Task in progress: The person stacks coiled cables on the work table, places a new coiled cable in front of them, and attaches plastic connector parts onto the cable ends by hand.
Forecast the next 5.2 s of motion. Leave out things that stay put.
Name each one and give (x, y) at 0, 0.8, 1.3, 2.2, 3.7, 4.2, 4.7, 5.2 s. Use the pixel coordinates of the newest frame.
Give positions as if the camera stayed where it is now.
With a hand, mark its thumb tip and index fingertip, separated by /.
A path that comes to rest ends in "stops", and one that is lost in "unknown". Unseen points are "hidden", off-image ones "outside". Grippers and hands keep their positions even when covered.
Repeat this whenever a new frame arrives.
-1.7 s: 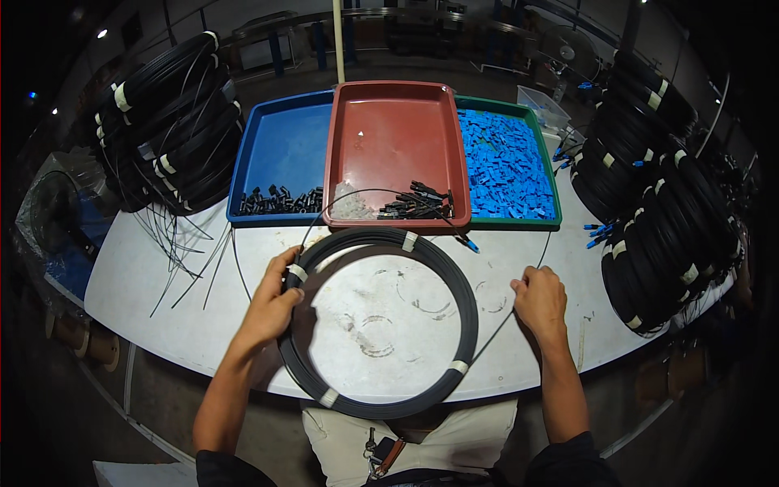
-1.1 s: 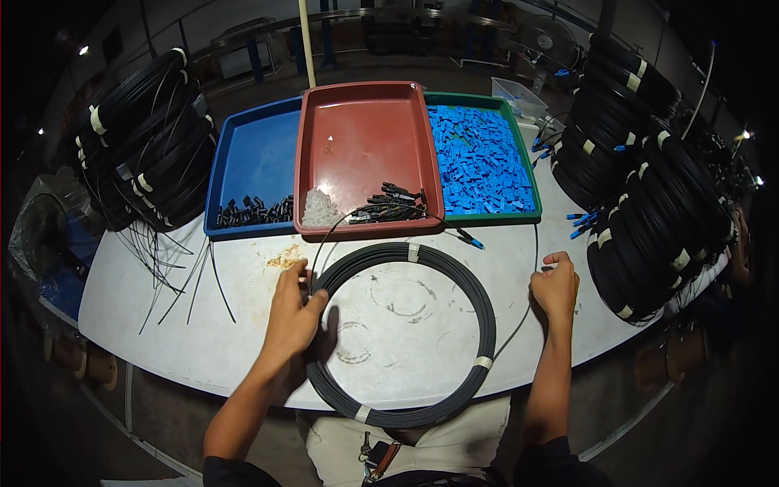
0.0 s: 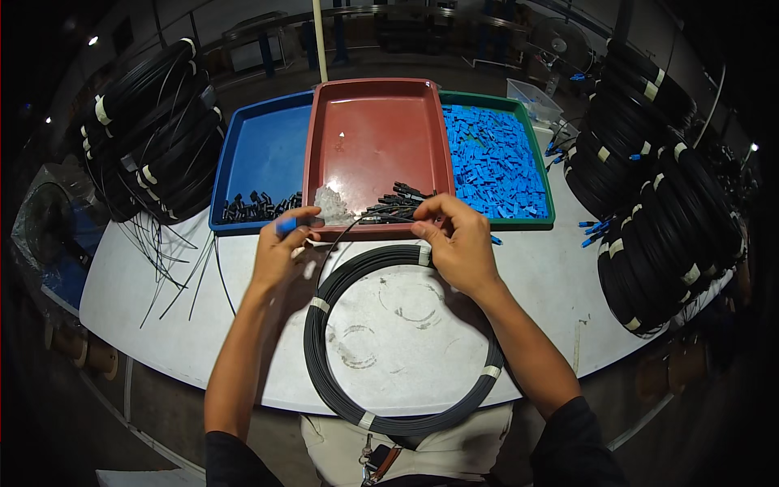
black cable coil with white tape and blue connectors: (404, 340) (405, 342) (407, 343) (400, 341) (658, 264) (658, 235) (649, 239) (652, 245)
left hand: (311, 229)/(320, 211) (346, 254)/(350, 238) (359, 248)/(362, 236) (349, 293)/(347, 254) (646, 131)/(625, 87) (664, 146)/(654, 117) (651, 153)/(645, 126) (659, 145)/(643, 125)
right hand: (419, 222)/(423, 218) (423, 227)/(426, 218) (461, 229)/(459, 223) (481, 326)/(483, 284) (752, 241)/(749, 201) (729, 223)/(727, 194) (716, 225)/(714, 200) (719, 223)/(720, 204)

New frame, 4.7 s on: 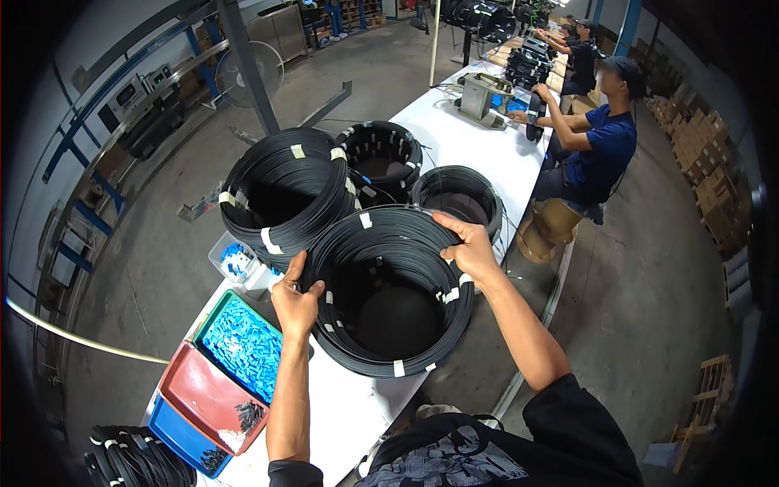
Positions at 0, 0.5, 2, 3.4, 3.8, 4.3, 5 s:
left hand: (320, 286)/(302, 253) (319, 277)/(301, 251) (301, 316)/(305, 287) (306, 337)/(302, 299) (286, 444)/(278, 433) outside unknown
right hand: (442, 255)/(433, 216) (446, 248)/(444, 214) (472, 265)/(464, 236) (501, 262)/(487, 243) (440, 363)/(436, 364) (239, 431)/(242, 432) unknown

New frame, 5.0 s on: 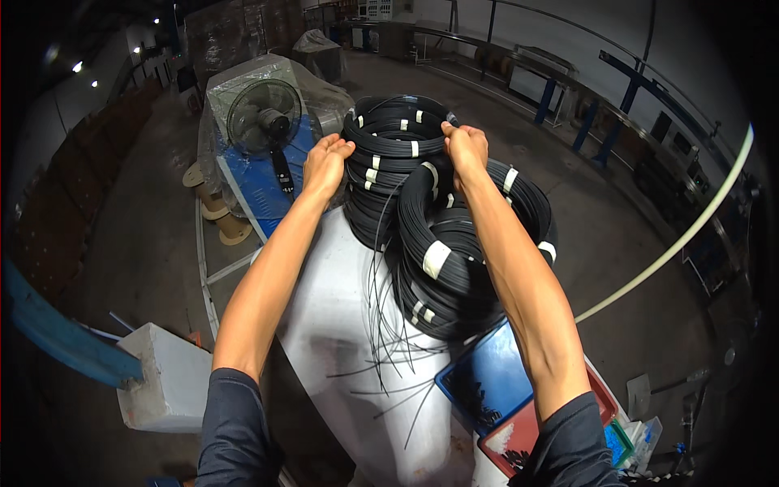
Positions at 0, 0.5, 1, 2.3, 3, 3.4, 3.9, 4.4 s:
black cable coil with clear tape: (399, 125) (397, 128) (398, 118) (430, 482) outside (433, 486) stops
left hand: (348, 145)/(333, 137) (362, 129)/(334, 130) (366, 121)/(326, 108) outside/(381, 471) outside/(400, 465) (403, 441)/(397, 420) (391, 439)/(392, 425) (445, 456)/(456, 449)
right hand: (441, 128)/(450, 132) (424, 133)/(459, 128) (442, 128)/(472, 121) outside outside outside/(496, 483) (487, 470)/(489, 469) (511, 471)/(515, 469)

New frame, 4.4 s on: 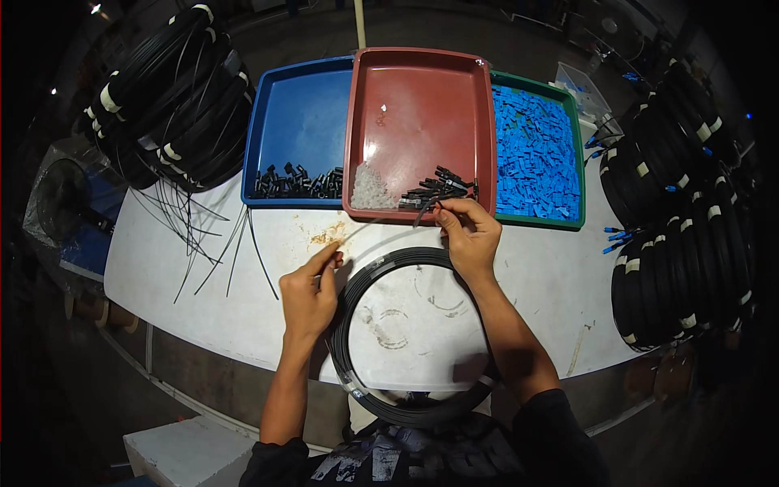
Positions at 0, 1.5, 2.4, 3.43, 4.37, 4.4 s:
black cable coil with clear tape: (416, 335) (395, 349) (392, 343) stops
left hand: (328, 266)/(333, 246) (398, 263)/(400, 252) (383, 265)/(394, 251) (304, 181)/(314, 174) (316, 178)/(320, 171) (314, 178)/(319, 170)
right hand: (436, 211)/(437, 204) (389, 203)/(386, 198) (411, 216)/(417, 220) (389, 240)/(395, 240) stops

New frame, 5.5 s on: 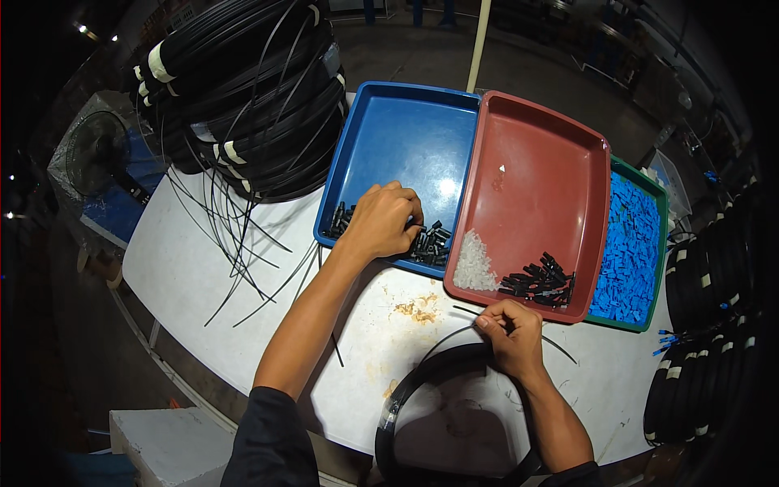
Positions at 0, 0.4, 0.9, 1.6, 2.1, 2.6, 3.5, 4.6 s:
black cable coil with clear tape: (459, 422) (464, 425) (476, 425) (487, 430) (492, 436) stops
small black connector boot: (414, 226) (416, 227) (483, 273) (531, 318) (534, 329) (533, 333) (542, 340) (538, 352)
left hand: (415, 228)/(417, 221) (420, 235)/(421, 225) (478, 279)/(474, 265) (526, 325)/(530, 311) (525, 335)/(530, 324) (525, 337)/(530, 328) (529, 341)/(535, 329) (529, 350)/(531, 343)
right hand: (481, 319)/(486, 319) (475, 324)/(480, 323) (482, 333)/(486, 329) (562, 329)/(562, 329) (562, 341)/(562, 342) (560, 345)/(562, 346) (559, 348)/(560, 349) (537, 355)/(541, 348)

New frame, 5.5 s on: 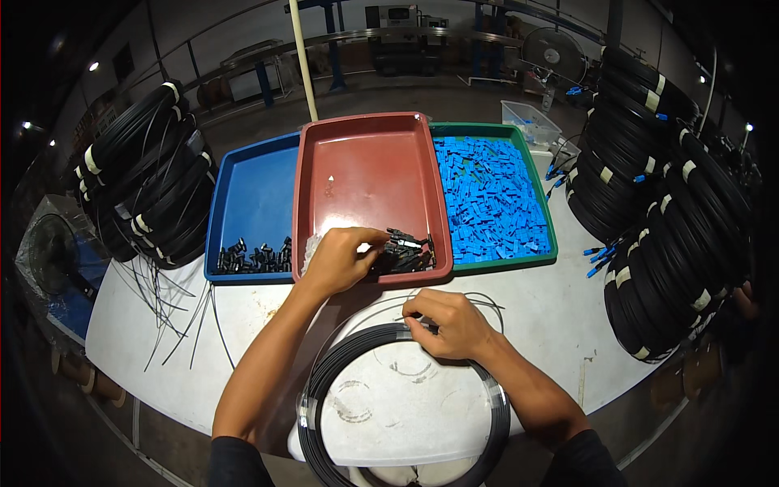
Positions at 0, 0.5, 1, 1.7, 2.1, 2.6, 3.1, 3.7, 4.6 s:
black connector body: hidden (405, 239) (397, 228) (380, 296) (380, 307) (383, 307) (380, 304) (387, 310) (391, 316)
left hand: (380, 248)/(385, 240) (394, 243)/(402, 234) (391, 240)/(392, 233) (385, 293)/(392, 273) (386, 304)/(391, 282) (387, 309)/(387, 287) (384, 312)/(381, 293) (391, 320)/(388, 305) (394, 324)/(392, 312)

